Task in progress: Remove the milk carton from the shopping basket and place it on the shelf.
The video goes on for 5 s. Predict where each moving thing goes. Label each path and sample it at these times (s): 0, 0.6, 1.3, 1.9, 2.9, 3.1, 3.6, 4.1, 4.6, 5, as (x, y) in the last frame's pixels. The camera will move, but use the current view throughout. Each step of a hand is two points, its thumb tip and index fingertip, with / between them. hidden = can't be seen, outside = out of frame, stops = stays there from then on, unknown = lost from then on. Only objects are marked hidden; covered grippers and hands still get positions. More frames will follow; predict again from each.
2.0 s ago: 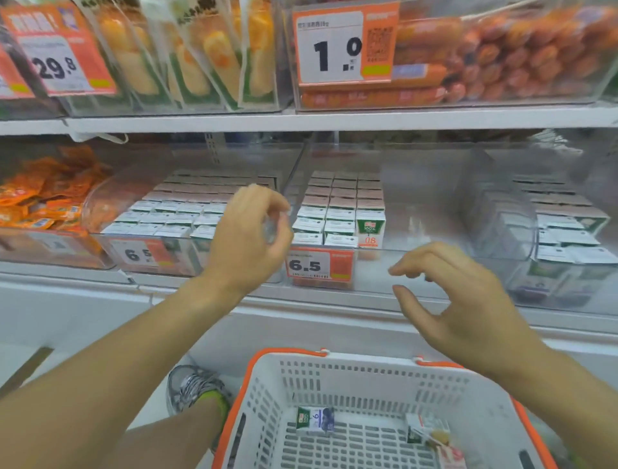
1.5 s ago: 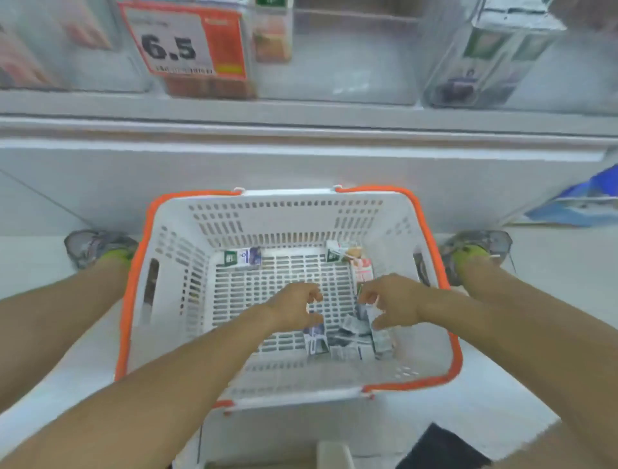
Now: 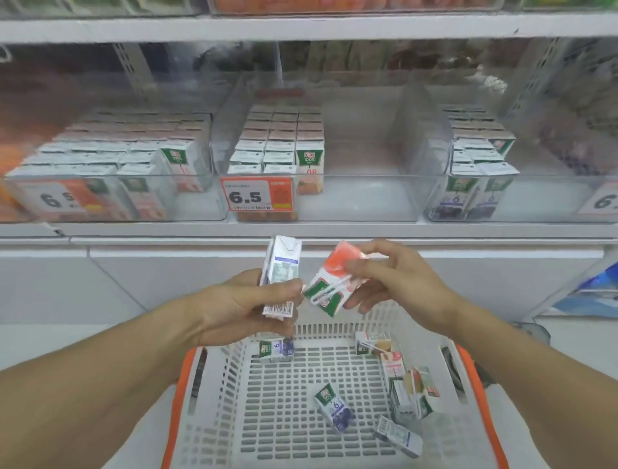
pink and white peach drink carton: (335, 278) (298, 214) (423, 171) (204, 105) (165, 157) (168, 162) (176, 174) stops
purple and white grape drink carton: (281, 277) (251, 204) (357, 167) (117, 162) (98, 188) (110, 171) (396, 99) (536, 131) (510, 154) (509, 153)
left hand: (307, 293)/(310, 294) (285, 224)/(301, 194) (391, 176)/(382, 172) (142, 155)/(147, 159) (114, 205)/(109, 186) (121, 184)/(133, 182) (319, 139)/(328, 142) (407, 187)/(405, 181) (405, 185)/(401, 172) (386, 319)/(391, 313)
right hand: (345, 267)/(346, 260) (298, 200)/(299, 171) (437, 184)/(438, 145) (219, 114)/(228, 80) (168, 156)/(171, 140) (168, 157)/(123, 128) (415, 120)/(421, 76) (534, 142)/(546, 113) (510, 159)/(522, 138) (437, 303)/(438, 290)

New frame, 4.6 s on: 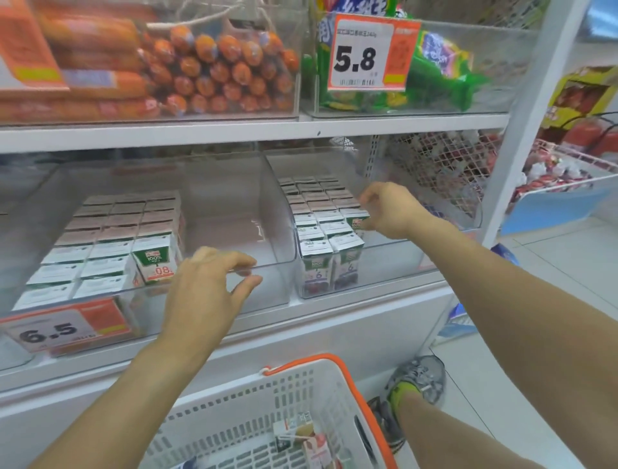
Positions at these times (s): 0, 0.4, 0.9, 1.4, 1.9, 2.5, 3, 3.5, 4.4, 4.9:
purple and white grape drink carton: hidden outside outside outside outside (83, 440) (136, 418) outside (384, 214) (372, 218)
purple and white grape drink carton: hidden outside outside outside outside (162, 400) (178, 404) (194, 452) (402, 243) (380, 232)
left hand: (259, 275)/(253, 263) (277, 423)/(283, 413) outside outside (141, 468)/(153, 441) (128, 416)/(124, 401) (147, 310)/(194, 373) (190, 442)/(203, 422) (357, 278)/(321, 202) (322, 268)/(290, 204)
right hand: (359, 226)/(365, 205) (316, 399)/(315, 384) outside outside outside/(186, 460) (199, 385)/(192, 354) (202, 383)/(195, 362) (198, 446)/(164, 378) (396, 262)/(407, 192) (384, 242)/(361, 203)

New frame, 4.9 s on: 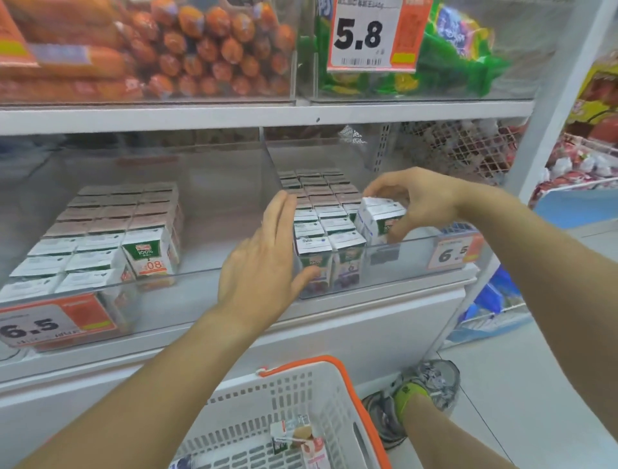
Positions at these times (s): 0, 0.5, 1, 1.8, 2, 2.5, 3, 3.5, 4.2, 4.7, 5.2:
purple and white grape drink carton: (377, 215) (369, 226) (368, 224) (368, 224) hidden hidden hidden hidden hidden hidden hidden
purple and white grape drink carton: (385, 230) (380, 254) stops
purple and white grape drink carton: outside outside outside outside outside outside outside outside outside outside (78, 309)
orange and white drink carton: outside outside outside outside outside outside outside (182, 445) (118, 234) (146, 259) (143, 271)
left hand: (321, 267)/(287, 197) (321, 267)/(283, 199) (321, 268)/(286, 199) (281, 448)/(281, 423) outside outside outside outside/(161, 450) outside/(40, 319) (44, 289)/(79, 296) (137, 319)/(134, 269)
right hand: (389, 241)/(365, 198) (377, 240)/(360, 218) (367, 230)/(370, 216) (326, 453)/(322, 433) outside outside outside/(311, 459) (220, 454)/(214, 411) (122, 238)/(130, 233) (153, 273)/(162, 260) (141, 233)/(157, 245)

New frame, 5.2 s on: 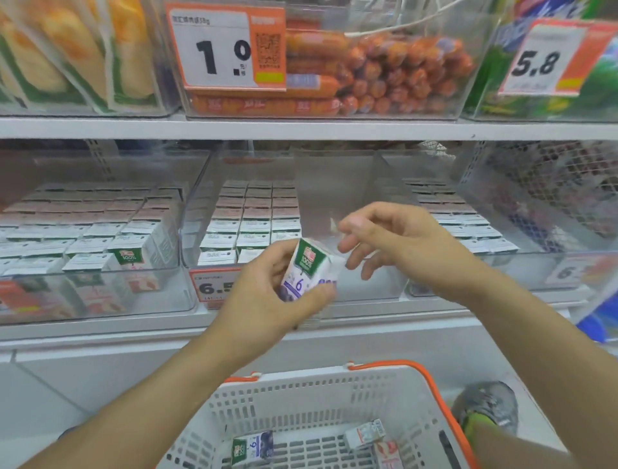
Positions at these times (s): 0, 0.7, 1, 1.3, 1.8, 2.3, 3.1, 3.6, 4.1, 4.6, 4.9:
purple and white grape drink carton: (309, 275) (566, 193) (473, 188) (457, 189) stops
purple and white grape drink carton: (252, 448) (252, 448) (252, 448) (252, 448) (252, 448) (252, 448) (263, 453) (279, 431) (271, 348) (259, 311) (237, 306)
orange and white drink carton: (365, 434) (365, 434) (365, 434) (365, 434) (365, 434) (365, 434) (338, 441) (344, 435) (353, 318) (312, 276) (314, 236)
left hand: (337, 289)/(319, 251) (469, 271)/(435, 197) (455, 271)/(430, 198) (457, 270)/(428, 202) (453, 270)/(428, 203) (328, 425)/(333, 412) outside/(251, 444) (282, 459)/(280, 412) (307, 343)/(302, 317) (303, 304)/(273, 283) (265, 276)/(256, 269)
right hand: (344, 222)/(342, 233) (574, 198)/(598, 174) (476, 183)/(479, 166) (447, 195)/(451, 182) (529, 212)/(517, 205) (390, 455)/(387, 443) (342, 455)/(343, 434) (340, 430)/(361, 420) (355, 307)/(379, 312) (313, 264)/(325, 264) (304, 240)/(332, 225)

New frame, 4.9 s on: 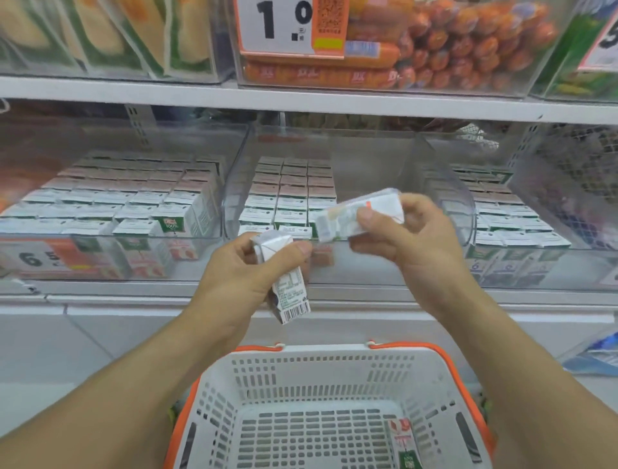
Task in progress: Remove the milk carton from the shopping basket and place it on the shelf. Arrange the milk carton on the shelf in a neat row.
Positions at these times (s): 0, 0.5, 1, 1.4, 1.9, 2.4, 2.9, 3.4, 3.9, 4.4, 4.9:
purple and white grape drink carton: (284, 278) (274, 274) (274, 275) (273, 271) (310, 299) (524, 246) (586, 187) (517, 183) (561, 196) hidden hidden
orange and white drink carton: (359, 215) (348, 208) (351, 217) (324, 253) stops
pink and white peach drink carton: (403, 444) (403, 444) (403, 444) (403, 444) (403, 444) (403, 444) (403, 444) (403, 444) (403, 444) (409, 438) outside
left hand: (315, 250)/(299, 244) (298, 255)/(296, 251) (294, 253)/(293, 251) (274, 231)/(285, 248) (313, 246)/(334, 288) (467, 216)/(440, 205) (504, 259)/(488, 188) (508, 261)/(500, 184) (494, 263)/(491, 199) outside/(341, 454) (345, 449)/(328, 443)
right hand: (353, 218)/(379, 205) (313, 211)/(355, 199) (341, 220)/(355, 204) (333, 229)/(339, 246) (335, 305)/(329, 249) (511, 260)/(540, 226) (586, 189)/(597, 168) (521, 194)/(520, 182) (526, 358)/(518, 314) (392, 460)/(404, 427) outside/(357, 457)

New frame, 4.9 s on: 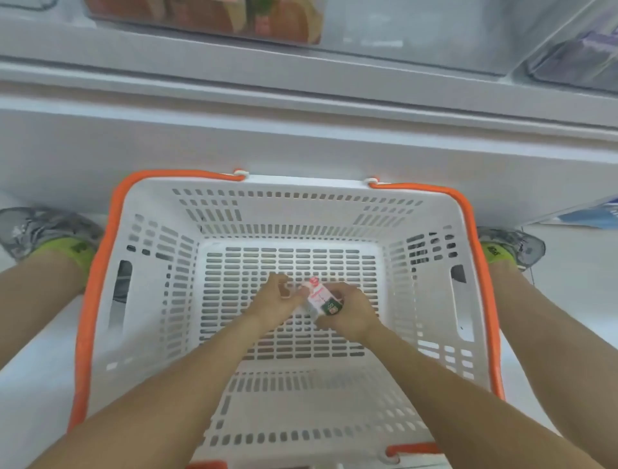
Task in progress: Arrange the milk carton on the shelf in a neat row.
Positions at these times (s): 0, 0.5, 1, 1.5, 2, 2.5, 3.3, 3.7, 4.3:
pink and white peach drink carton: (321, 297) (245, 277) outside outside outside outside stops
left hand: (309, 288)/(291, 279) (251, 312)/(246, 280) outside unknown
right hand: (318, 323)/(320, 292) (284, 319)/(274, 271) unknown

